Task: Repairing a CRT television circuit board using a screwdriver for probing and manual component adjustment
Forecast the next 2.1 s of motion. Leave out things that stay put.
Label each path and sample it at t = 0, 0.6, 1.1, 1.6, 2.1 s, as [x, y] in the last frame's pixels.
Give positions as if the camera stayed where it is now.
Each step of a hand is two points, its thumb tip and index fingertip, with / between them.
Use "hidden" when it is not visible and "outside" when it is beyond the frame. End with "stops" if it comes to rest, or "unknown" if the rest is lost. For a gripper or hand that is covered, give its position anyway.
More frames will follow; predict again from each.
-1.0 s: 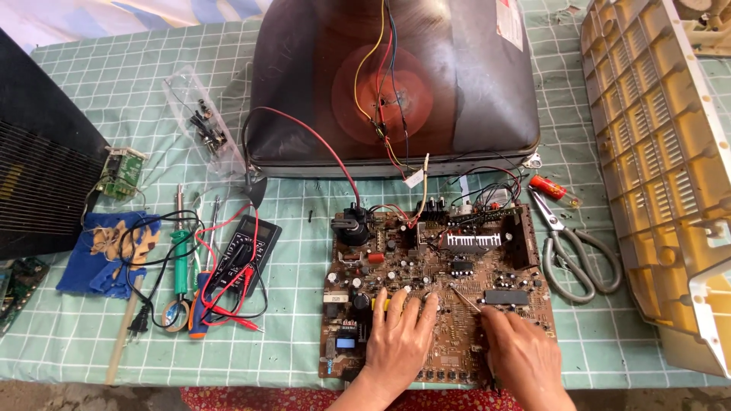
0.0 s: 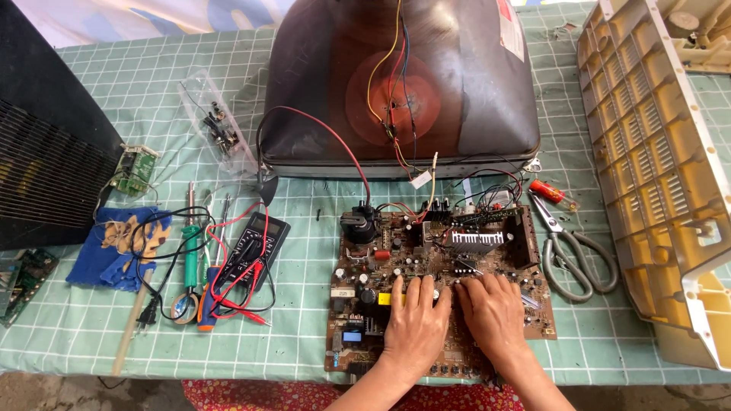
left hand: [441, 308]/[445, 288] [442, 310]/[445, 288] [444, 310]/[445, 289] [446, 314]/[446, 288] [453, 284]/[456, 271]
right hand: [460, 286]/[468, 287] [464, 287]/[469, 278] [469, 291]/[473, 288] [477, 285]/[487, 274] [503, 290]/[498, 273]

